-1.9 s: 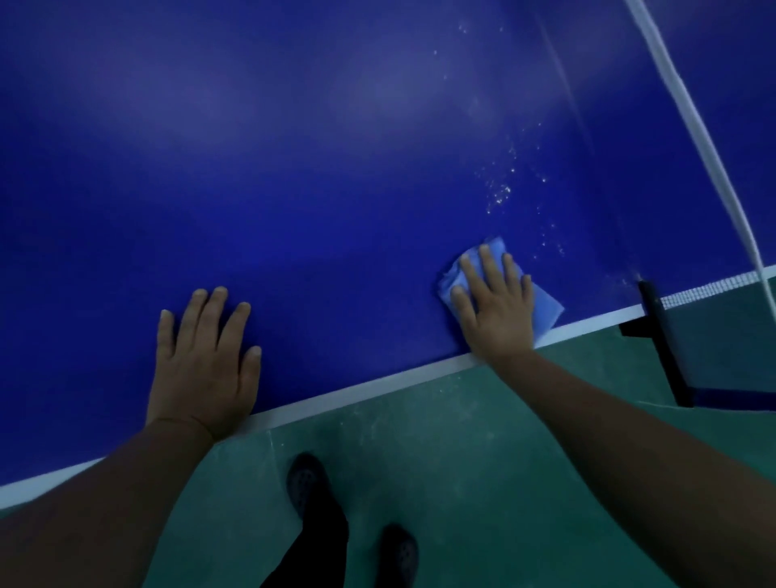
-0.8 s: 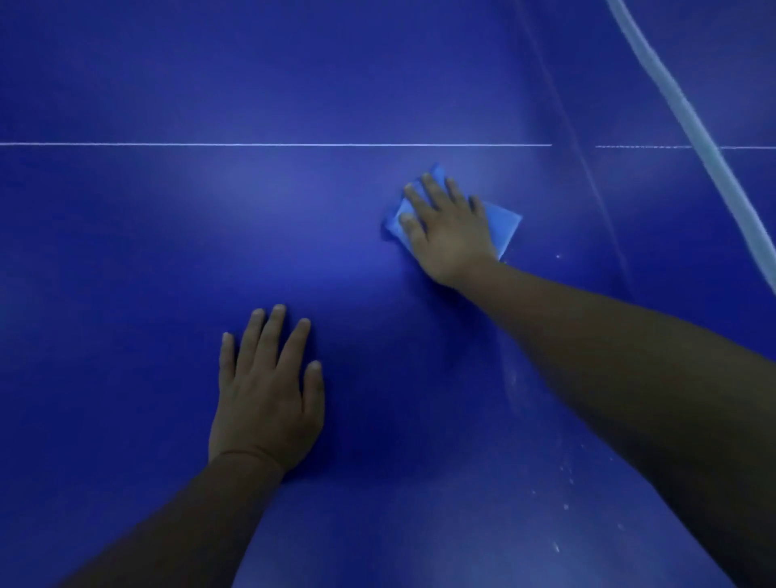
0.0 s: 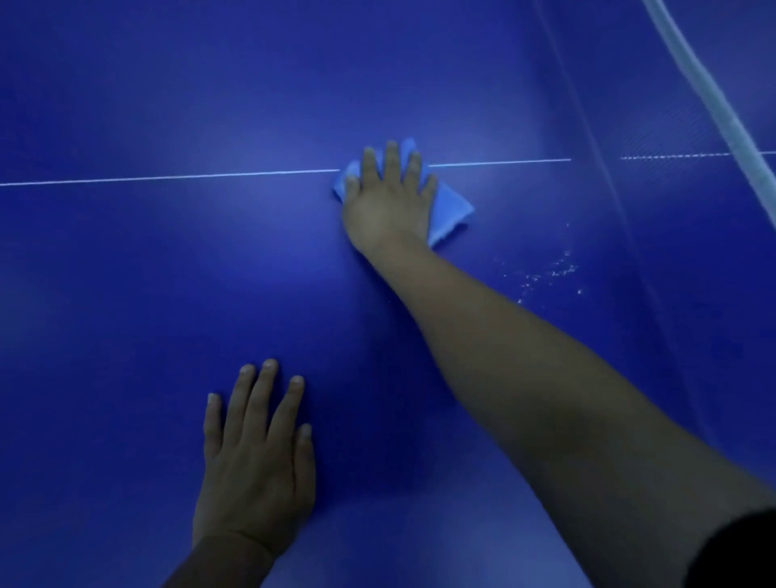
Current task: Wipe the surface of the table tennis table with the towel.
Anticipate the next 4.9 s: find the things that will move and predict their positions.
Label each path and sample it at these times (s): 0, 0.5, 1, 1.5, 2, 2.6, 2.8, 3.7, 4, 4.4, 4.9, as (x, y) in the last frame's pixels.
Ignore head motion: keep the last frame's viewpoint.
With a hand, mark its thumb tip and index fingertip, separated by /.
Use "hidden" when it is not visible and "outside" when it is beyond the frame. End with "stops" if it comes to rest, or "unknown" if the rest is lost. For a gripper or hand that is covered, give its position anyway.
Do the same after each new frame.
blue towel: (403, 196) (449, 193) (519, 359) (445, 382) (493, 341) outside outside outside outside outside outside
left hand: (303, 426)/(293, 381) (303, 426)/(292, 382) (304, 425)/(293, 381) (301, 427)/(289, 381) (308, 432)/(289, 380) outside outside outside stops
right hand: (354, 181)/(370, 155) (403, 178)/(416, 152) (490, 396)/(456, 360) (432, 428)/(391, 399) (450, 368)/(426, 322) outside/(501, 551) outside outside outside outside outside

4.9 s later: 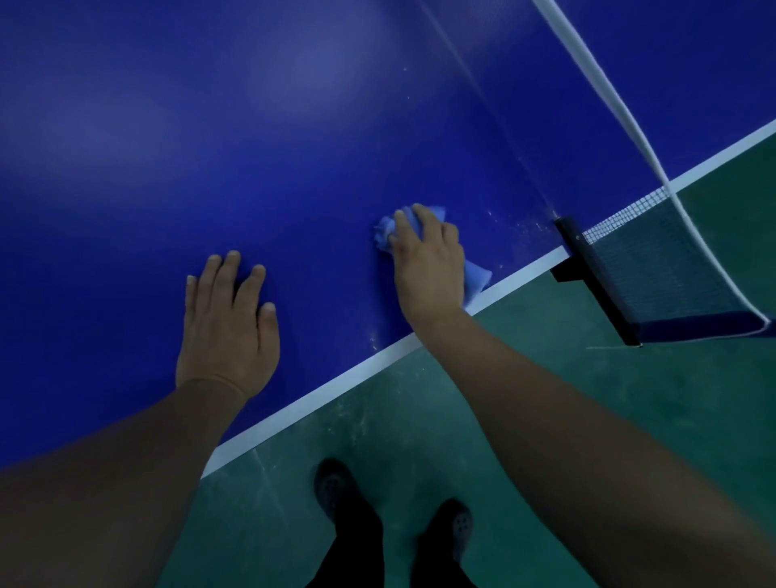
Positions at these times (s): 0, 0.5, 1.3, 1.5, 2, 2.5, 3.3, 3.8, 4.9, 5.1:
blue towel: (432, 255) (462, 270) (367, 271) (369, 351) (345, 337) (359, 268) (354, 129) outside outside outside
left hand: (263, 301)/(250, 267) (266, 301)/(251, 268) (264, 300)/(251, 266) (249, 295)/(251, 266) (159, 443)/(142, 405) (164, 437)/(151, 399) (223, 147)/(213, 127) (237, 51)/(218, 34) (231, 64)/(215, 52) (233, 66)/(217, 56)
right hand: (403, 247)/(403, 213) (436, 261)/(437, 237) (335, 286)/(327, 269) (350, 388)/(328, 376) (318, 358)/(308, 340) (333, 276)/(323, 257) (326, 144)/(315, 129) outside outside outside

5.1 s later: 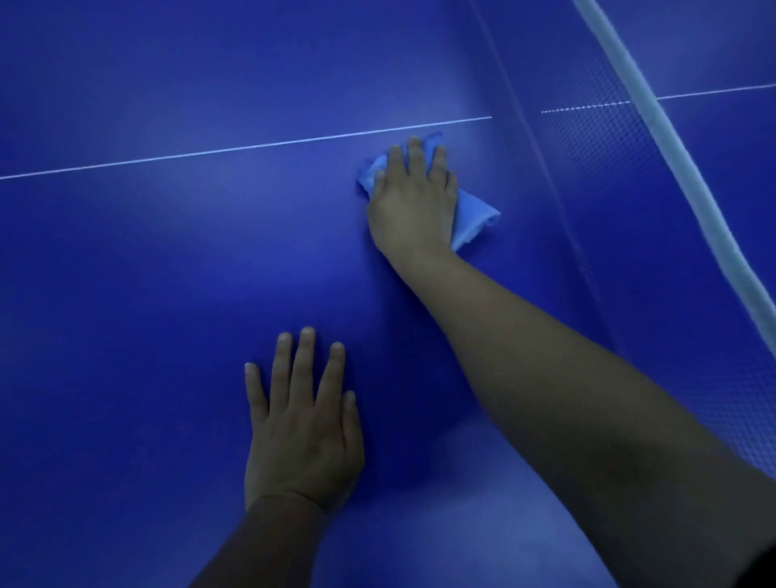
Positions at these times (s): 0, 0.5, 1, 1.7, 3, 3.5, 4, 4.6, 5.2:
blue towel: (427, 194) (435, 208) (431, 201) (482, 134) (502, 278) (613, 437) (606, 544) outside outside
left hand: (344, 393)/(329, 350) (347, 395)/(331, 352) (346, 394)/(332, 353) (349, 394)/(331, 352) (352, 390)/(333, 339) (354, 393)/(333, 341) (352, 394)/(331, 342) (352, 440)/(345, 382) outside/(415, 554)
right hand: (389, 175)/(405, 148) (393, 184)/(407, 158) (392, 175)/(405, 148) (449, 99)/(467, 90) (458, 251)/(480, 225) (575, 387)/(597, 366) (551, 509)/(561, 459) (559, 569)/(584, 520) outside

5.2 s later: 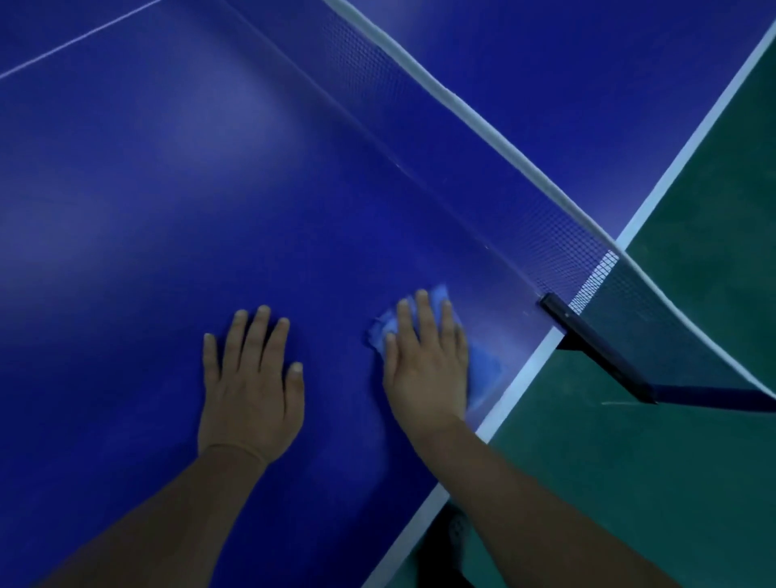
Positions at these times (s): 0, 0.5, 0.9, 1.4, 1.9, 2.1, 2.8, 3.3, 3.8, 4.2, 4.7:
blue towel: (434, 349) (390, 278) (504, 331) (511, 335) (606, 431) (525, 340) (574, 382) (513, 353) (402, 383) (402, 335) (429, 447)
left hand: (292, 362)/(276, 324) (293, 364)/(277, 328) (295, 364)/(277, 329) (297, 367)/(276, 327) (297, 367)/(277, 327) (295, 367)/(275, 327) (297, 367)/(275, 327) (296, 365)/(277, 327) (289, 363)/(276, 327) (286, 363)/(277, 325) (279, 443)/(276, 399)
right hand: (395, 334)/(408, 305) (351, 263)/(364, 235) (478, 305)/(493, 285) (481, 309)/(493, 288) (585, 409)/(589, 395) (504, 334)/(503, 314) (558, 371)/(560, 363) (514, 340)/(512, 337) (370, 404)/(356, 386) (367, 344)/(360, 325) (387, 451)/(383, 439)

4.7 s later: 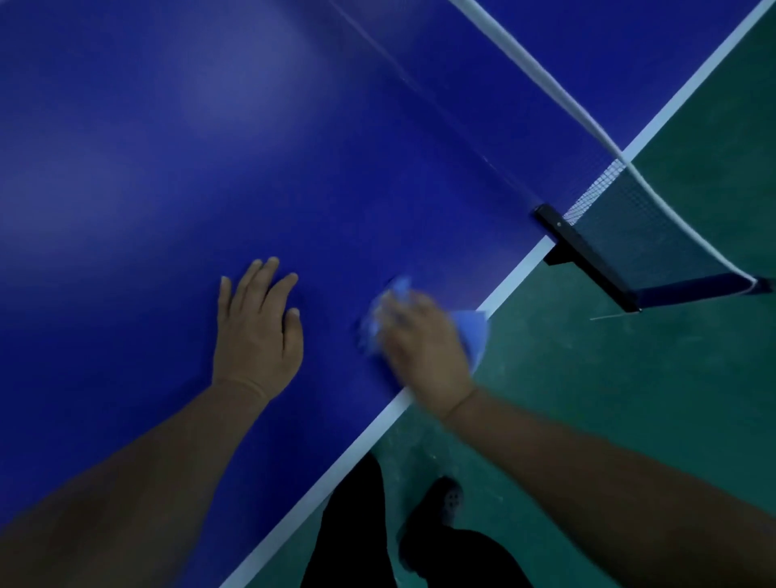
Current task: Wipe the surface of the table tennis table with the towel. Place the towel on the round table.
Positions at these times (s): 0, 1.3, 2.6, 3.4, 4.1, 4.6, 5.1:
blue towel: (422, 327) (538, 327) (382, 339) (713, 418) outside outside outside
left hand: (288, 308)/(286, 277) (410, 326)/(400, 296) (313, 420)/(273, 402) (613, 447)/(595, 418) outside outside outside
right hand: (384, 329)/(381, 320) (517, 312)/(512, 299) (355, 379)/(337, 354) (690, 409)/(675, 390) outside outside outside

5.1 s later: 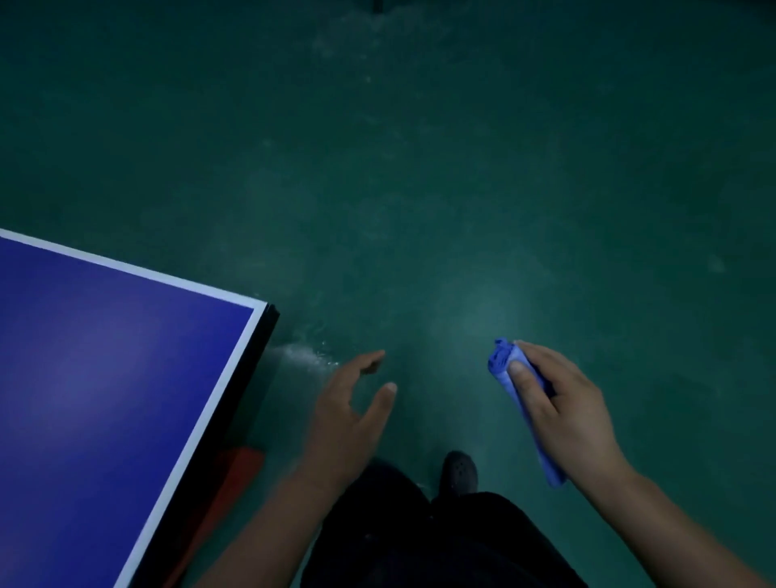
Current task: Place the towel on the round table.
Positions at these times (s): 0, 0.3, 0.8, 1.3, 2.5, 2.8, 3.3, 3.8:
blue towel: (525, 398) (485, 202) (444, 24) outside outside outside outside outside
left hand: (391, 385)/(385, 359) (361, 227)/(359, 208) (376, 30)/(376, 19) outside outside outside outside outside
right hand: (516, 369)/(506, 350) (476, 177)/(469, 178) (437, 9)/(435, 19) outside outside outside outside outside

